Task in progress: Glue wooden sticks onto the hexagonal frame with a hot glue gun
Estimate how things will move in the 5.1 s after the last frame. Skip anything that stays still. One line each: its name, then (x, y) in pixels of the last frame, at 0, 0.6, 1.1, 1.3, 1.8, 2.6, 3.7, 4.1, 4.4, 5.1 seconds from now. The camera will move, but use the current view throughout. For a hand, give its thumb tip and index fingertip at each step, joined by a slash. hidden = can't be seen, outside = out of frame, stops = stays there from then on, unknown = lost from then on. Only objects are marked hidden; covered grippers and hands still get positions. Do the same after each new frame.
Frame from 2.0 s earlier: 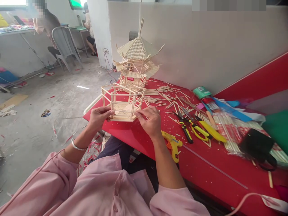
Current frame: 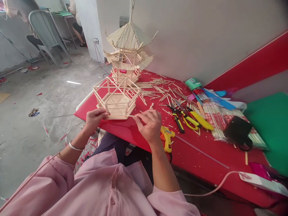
wooden stick: (121, 115) (138, 130) (152, 115) (153, 111) (154, 105) (160, 112) (154, 116) (151, 116) stops
black and yellow pliers: (176, 118) (176, 118) (179, 115) (179, 115) (199, 113) (161, 129) (172, 129) (172, 130) (182, 121) (176, 120)
left hand: (109, 113)/(107, 113) (134, 130)/(139, 131) (144, 120)/(143, 125) (146, 117)/(145, 122) (149, 112)/(147, 119) (151, 118)/(150, 124) (160, 114)/(161, 119) (158, 115)/(154, 117) (157, 119)/(154, 120) (156, 117)/(152, 118)
right hand: (134, 116)/(134, 117) (140, 130)/(140, 131) (177, 118)/(192, 112) (178, 124)/(187, 116) (210, 113)/(188, 114) (165, 145)/(163, 123) (174, 143)/(175, 136) (174, 143)/(175, 126) (180, 130)/(187, 122) (186, 115)/(190, 113)

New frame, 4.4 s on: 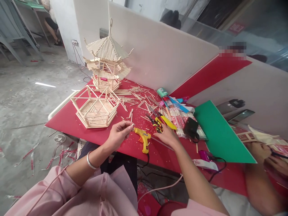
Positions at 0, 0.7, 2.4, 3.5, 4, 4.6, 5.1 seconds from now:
wooden stick: (131, 125) (131, 124) (123, 131) (116, 137) (128, 123) (139, 112) (123, 132)
yellow-handled snips: (158, 118) (158, 118) (161, 107) (121, 149) (131, 138) (157, 126) (164, 131)
yellow utility knife: (169, 123) hidden (167, 116) (166, 120) stops
left hand: (135, 125)/(133, 126) (135, 124)/(132, 124) (126, 124)/(124, 122) (121, 138)/(120, 135) (133, 126)/(131, 124) (144, 112)/(140, 111) (120, 132)/(122, 132)
right hand: (155, 132)/(160, 125) (159, 118)/(162, 117) (166, 114)/(167, 113) (120, 147)/(126, 135) (132, 139)/(131, 128) (156, 126)/(158, 121) (128, 133)/(127, 133)

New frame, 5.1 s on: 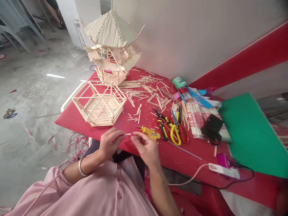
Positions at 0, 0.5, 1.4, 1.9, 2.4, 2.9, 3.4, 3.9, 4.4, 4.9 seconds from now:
wooden stick: (127, 134) (106, 129) (100, 126) (102, 126) (102, 125) (102, 125) (102, 125) (97, 128) (94, 126) (95, 126)
yellow hot glue gun: (151, 134) (151, 134) (151, 136) (152, 135) (153, 134) (152, 140) (136, 135) (116, 128) (111, 128) (111, 128)
left hand: (124, 135)/(126, 135) (101, 133)/(102, 135) (101, 123)/(102, 128) (102, 122)/(103, 127) (103, 123)/(103, 127) (102, 122)/(103, 127) (103, 121)/(103, 127) (99, 127)/(101, 132) (101, 125)/(101, 130) (102, 124)/(101, 130)
right hand: (133, 136)/(133, 134) (112, 127)/(112, 130) (152, 146)/(156, 141) (151, 144)/(155, 140) (152, 143)/(155, 141) (144, 146)/(149, 143) (131, 144)/(134, 145) (111, 132)/(118, 127) (110, 131)/(114, 130) (112, 132)/(114, 130)

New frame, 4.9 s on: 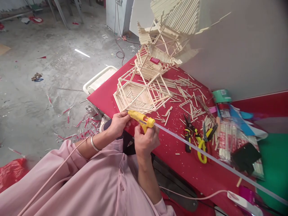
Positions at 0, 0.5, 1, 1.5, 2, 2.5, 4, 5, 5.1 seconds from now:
wooden stick: (127, 113) (127, 112) (133, 115) (138, 115) stops
yellow hot glue gun: (143, 120) (143, 120) (152, 124) (161, 130) (160, 129) (160, 129) (161, 131) (171, 138) (177, 142)
right hand: (143, 124)/(147, 123) (143, 123)/(147, 123) (146, 126)/(155, 126) (156, 130)/(162, 134) (157, 131)/(161, 134) (158, 132)/(159, 134) (150, 130)/(164, 131) (165, 140)/(164, 147) (169, 144)/(168, 152)

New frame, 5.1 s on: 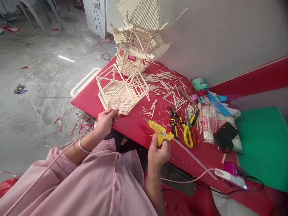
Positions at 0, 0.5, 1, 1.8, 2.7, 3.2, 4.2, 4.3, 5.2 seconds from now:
right hand: (154, 134)/(155, 143) (158, 132)/(158, 136) (125, 115)/(119, 117) (122, 108)/(118, 115) stops

